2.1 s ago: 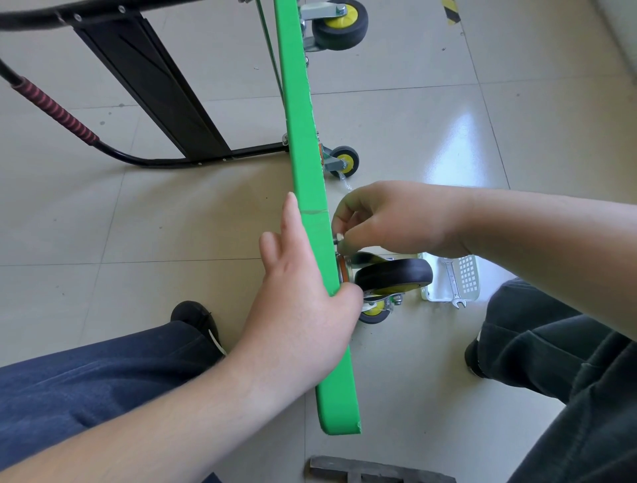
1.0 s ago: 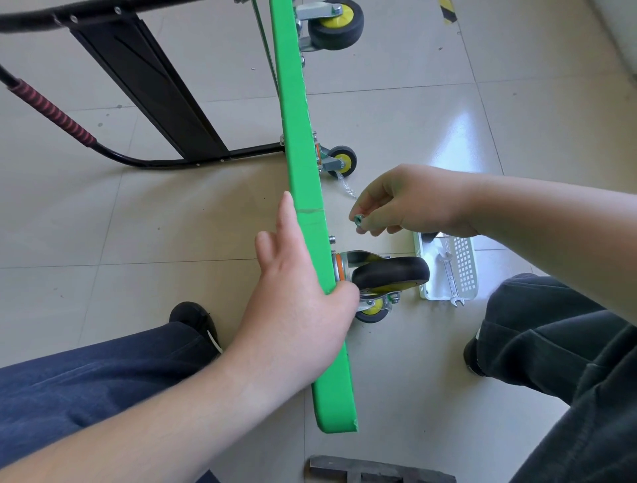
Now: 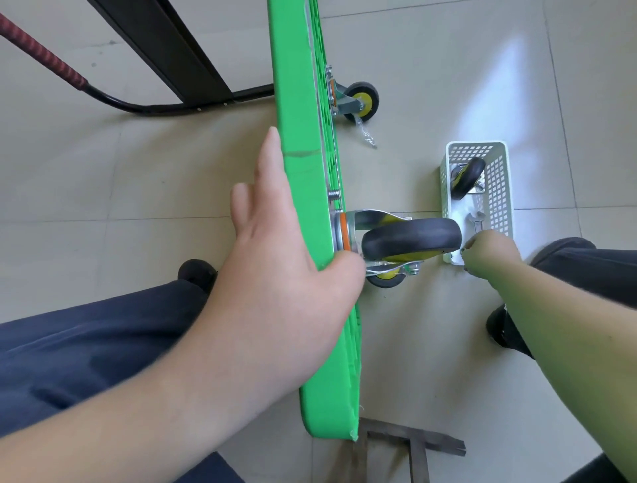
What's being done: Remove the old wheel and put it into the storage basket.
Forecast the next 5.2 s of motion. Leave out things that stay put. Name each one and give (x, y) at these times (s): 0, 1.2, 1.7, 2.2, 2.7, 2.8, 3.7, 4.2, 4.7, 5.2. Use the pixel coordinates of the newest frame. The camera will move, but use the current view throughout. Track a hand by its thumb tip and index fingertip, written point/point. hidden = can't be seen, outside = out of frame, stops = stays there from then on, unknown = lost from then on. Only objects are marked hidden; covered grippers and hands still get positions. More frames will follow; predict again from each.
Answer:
silver open-end wrench: (479, 230) (479, 230) (482, 227) (486, 224) (519, 212) (532, 206) hidden hidden hidden outside
left hand: (346, 251)/(285, 114) (368, 261)/(303, 145) (368, 262)/(305, 146) (358, 253)/(295, 112) (343, 249)/(285, 123) (345, 245)/(280, 122) (358, 241)/(276, 118) (343, 178)/(276, 64) (334, 186)/(251, 50) (329, 183)/(252, 47)
right hand: (481, 259)/(476, 261) (492, 264)/(509, 255) unknown

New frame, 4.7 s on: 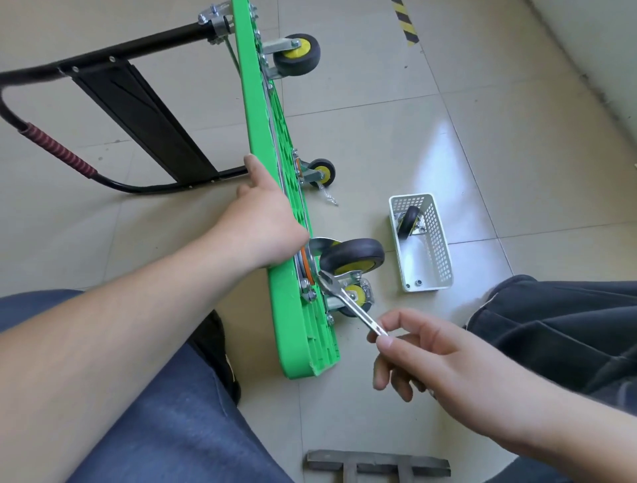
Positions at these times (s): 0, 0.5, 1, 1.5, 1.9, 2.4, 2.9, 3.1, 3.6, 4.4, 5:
silver open-end wrench: (371, 325) (370, 345) (371, 348) (356, 331) (353, 351) (337, 357) (334, 357) (335, 352) (333, 323) (355, 340) (338, 362)
left hand: (293, 224)/(238, 150) (291, 222)/(238, 149) (287, 221)/(238, 149) (290, 222)/(240, 149) (289, 222)/(240, 150) (289, 221)/(239, 150) (287, 220)/(239, 150) (287, 220)/(239, 149) (287, 221)/(239, 149) (287, 222)/(240, 149) (286, 221)/(250, 135)
right hand: (376, 335)/(371, 347) (375, 359)/(362, 354) (364, 350)/(356, 355) (358, 331)/(351, 345) (346, 339)/(346, 347) (327, 336)/(327, 348) (324, 339)/(334, 351) (326, 338)/(337, 352) (328, 326)/(330, 323) (350, 340)/(357, 344) (324, 342)/(331, 358)

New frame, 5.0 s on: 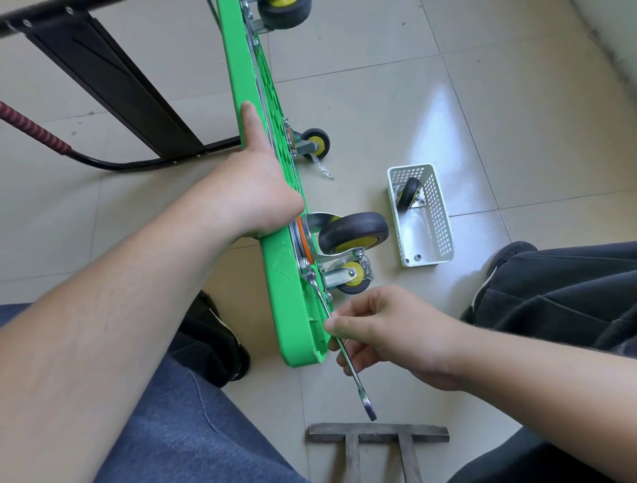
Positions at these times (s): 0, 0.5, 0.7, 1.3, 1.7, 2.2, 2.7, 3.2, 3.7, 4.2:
silver open-end wrench: (341, 345) (338, 344) (340, 341) (334, 339) (337, 310) (339, 299) (350, 345) (340, 336) (336, 322) (336, 294)
right hand: (327, 325)/(334, 340) (325, 324)/(334, 340) (325, 322)/(333, 337) (322, 322)/(325, 338) (329, 311)/(329, 313) (335, 305)/(340, 305) (339, 328)/(347, 346) (328, 321)/(338, 334) (324, 318)/(332, 325) (330, 297)/(348, 299)

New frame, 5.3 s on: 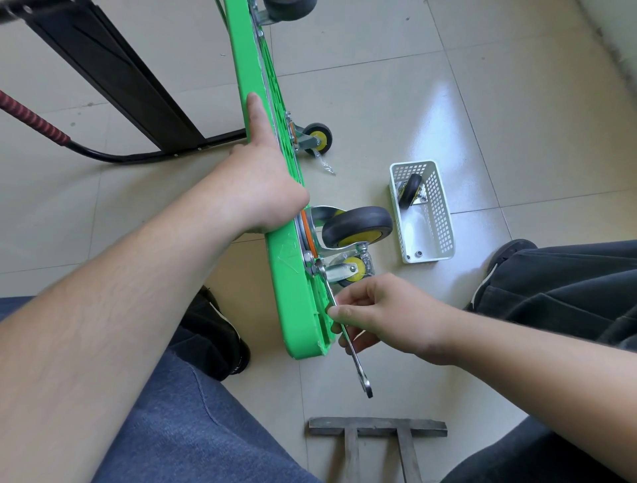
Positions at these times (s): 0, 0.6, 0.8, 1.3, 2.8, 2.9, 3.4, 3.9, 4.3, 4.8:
silver open-end wrench: (343, 328) (339, 317) (338, 304) (340, 286) (336, 312) (336, 306) (337, 282) (354, 308) (344, 326) (341, 325)
right hand: (331, 310)/(336, 323) (328, 312)/(338, 317) (330, 304)/(338, 309) (333, 291)/(338, 288) (325, 310)/(336, 318) (327, 307)/(333, 312) (330, 288)/(334, 289) (347, 307)/(361, 315) (334, 308)/(338, 322) (328, 314)/(337, 326)

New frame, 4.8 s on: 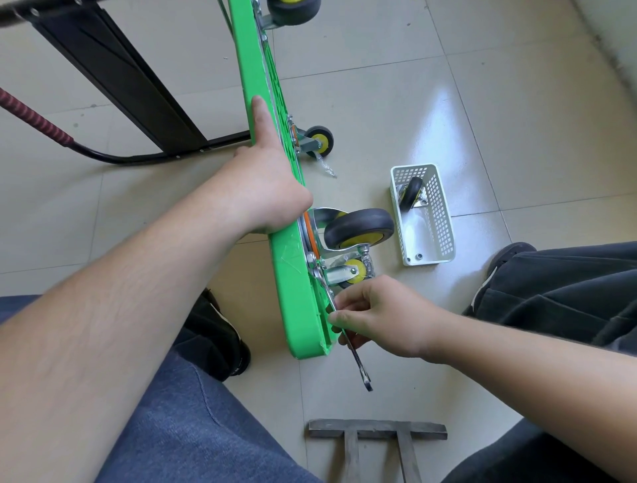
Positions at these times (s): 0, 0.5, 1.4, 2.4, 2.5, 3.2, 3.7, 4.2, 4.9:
silver open-end wrench: (342, 326) (339, 296) (355, 321) (341, 315) (341, 307) (341, 290) (357, 328) (343, 334) (340, 312)
right hand: (329, 315)/(339, 327) (334, 298)/(352, 306) (347, 313)/(359, 323) (331, 311)/(335, 317) (333, 306)/(339, 315) (334, 295)/(343, 295) (347, 323)/(356, 326) (331, 317)/(338, 328) (331, 309)/(336, 314)

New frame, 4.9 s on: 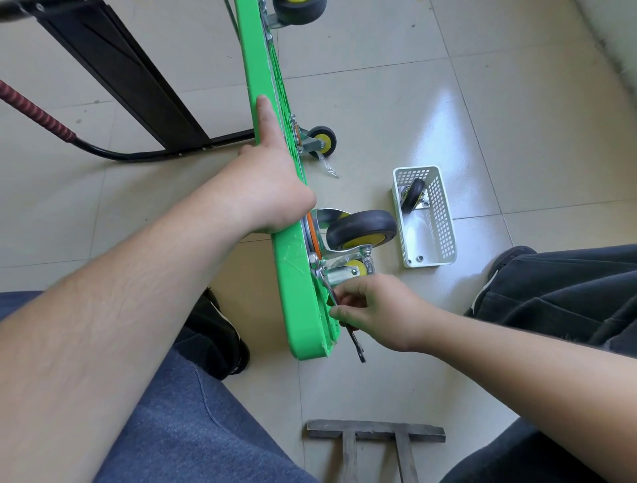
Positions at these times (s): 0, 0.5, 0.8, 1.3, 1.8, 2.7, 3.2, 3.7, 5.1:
silver open-end wrench: (341, 313) (342, 293) (352, 304) (350, 329) (346, 335) (343, 308) (342, 288) (355, 336) (341, 291)
left hand: (294, 189)/(253, 93) (305, 190)/(255, 97) (319, 211)/(251, 126) (346, 323)/(316, 273) (329, 314)/(320, 272) (329, 320)/(321, 279) (330, 323)/(316, 276) stops
right hand: (332, 310)/(337, 315) (334, 296)/(344, 296) (342, 304)/(353, 308) (337, 312)/(349, 327) (333, 316)/(337, 329) (333, 308)/(337, 313) (335, 293)/(343, 297) (341, 322)/(348, 332) (335, 294)/(348, 297)

